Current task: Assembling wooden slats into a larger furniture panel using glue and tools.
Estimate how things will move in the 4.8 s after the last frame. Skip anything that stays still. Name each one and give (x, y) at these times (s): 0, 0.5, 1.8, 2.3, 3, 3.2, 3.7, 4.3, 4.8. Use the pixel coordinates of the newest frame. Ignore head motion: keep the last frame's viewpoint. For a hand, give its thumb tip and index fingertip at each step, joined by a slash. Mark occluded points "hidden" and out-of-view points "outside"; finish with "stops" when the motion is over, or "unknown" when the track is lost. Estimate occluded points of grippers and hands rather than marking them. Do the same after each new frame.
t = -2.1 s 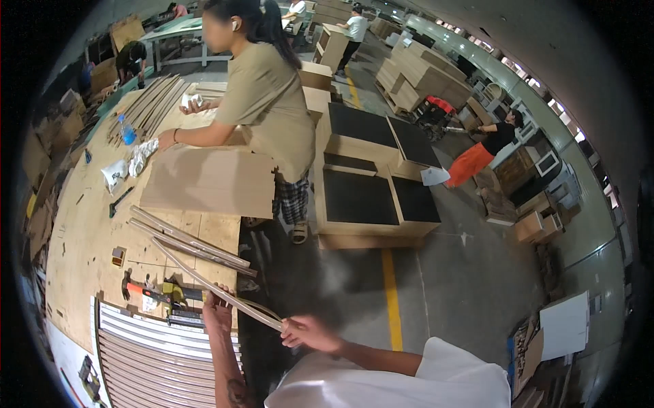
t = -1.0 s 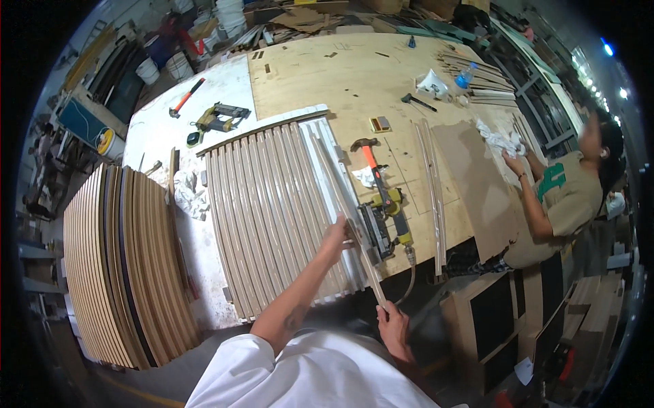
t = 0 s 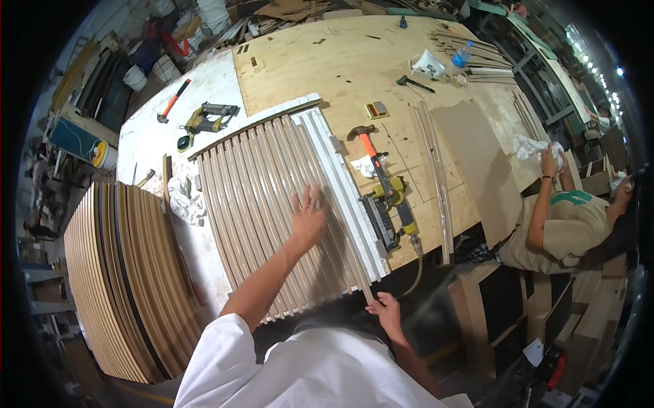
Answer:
long beige wooden slat: (330, 206) (333, 191) stops
long beige wooden slat: (433, 182) (433, 182) (341, 198) (341, 202) (340, 196) (345, 192) (338, 182) stops
long beige wooden slat: (441, 176) (441, 176) (441, 176) (441, 176) (441, 176) (441, 176) (441, 176) (428, 219) (406, 215)
left hand: (318, 223)/(326, 203) (309, 206)/(312, 193) (324, 217)/(330, 192) (321, 219)/(335, 198) (320, 208)/(330, 189) (325, 195)/(331, 182) (315, 191)/(323, 174) (404, 215)/(407, 216) (397, 227)/(401, 216)
right hand: (371, 302)/(374, 295) (433, 266)/(430, 271) (373, 293)/(382, 295) (381, 298)/(377, 292) (380, 291)/(377, 296) (376, 284)/(378, 296) (425, 258)/(428, 266) (408, 286)/(402, 294) (396, 318)/(396, 322)

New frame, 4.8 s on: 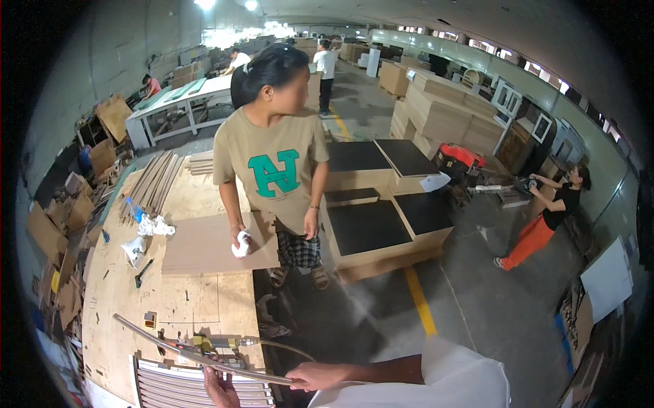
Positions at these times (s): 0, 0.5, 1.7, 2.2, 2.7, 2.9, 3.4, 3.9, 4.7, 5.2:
long beige wooden slat: (200, 359) (231, 381) (216, 375) (199, 386) (157, 391) (148, 386) (148, 398) outside outside outside
left hand: (208, 369)/(207, 358) (229, 390)/(225, 381) (221, 400)/(214, 396) (183, 393)/(188, 382) outside/(148, 398) outside/(149, 403) outside outside outside outside
right hand: (291, 388)/(300, 385) (306, 388)/(305, 382) (293, 374)/(294, 369) (305, 387)/(302, 388) outside/(155, 392) outside/(124, 407) outside outside outside outside

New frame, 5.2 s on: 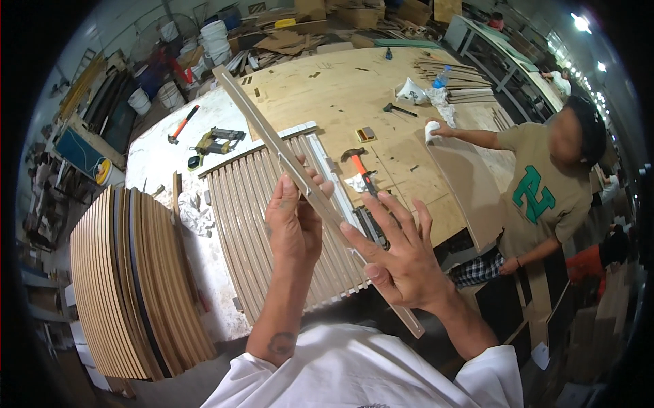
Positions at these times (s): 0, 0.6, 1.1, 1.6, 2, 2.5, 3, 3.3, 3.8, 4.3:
long beige wooden slat: (315, 196) (350, 218) (349, 210) (347, 213) (351, 213) (332, 197) stops
left hand: (287, 179)/(299, 161) (335, 201)/(345, 199) (318, 230)/(319, 219) (338, 243)/(347, 226) (345, 249)/(348, 237) (319, 251)/(312, 230) (240, 375)/(242, 369) (221, 361)/(223, 354) (245, 374)/(247, 369) (126, 375)/(119, 386)
right hand: (365, 266)/(349, 230) (386, 316)/(393, 313) (381, 295)/(395, 278) (380, 295)/(395, 279) (390, 298)/(400, 288) (386, 258)/(395, 253) (214, 222)/(213, 216) (207, 213)/(210, 210) (197, 269)/(200, 269) (164, 284)/(179, 287)

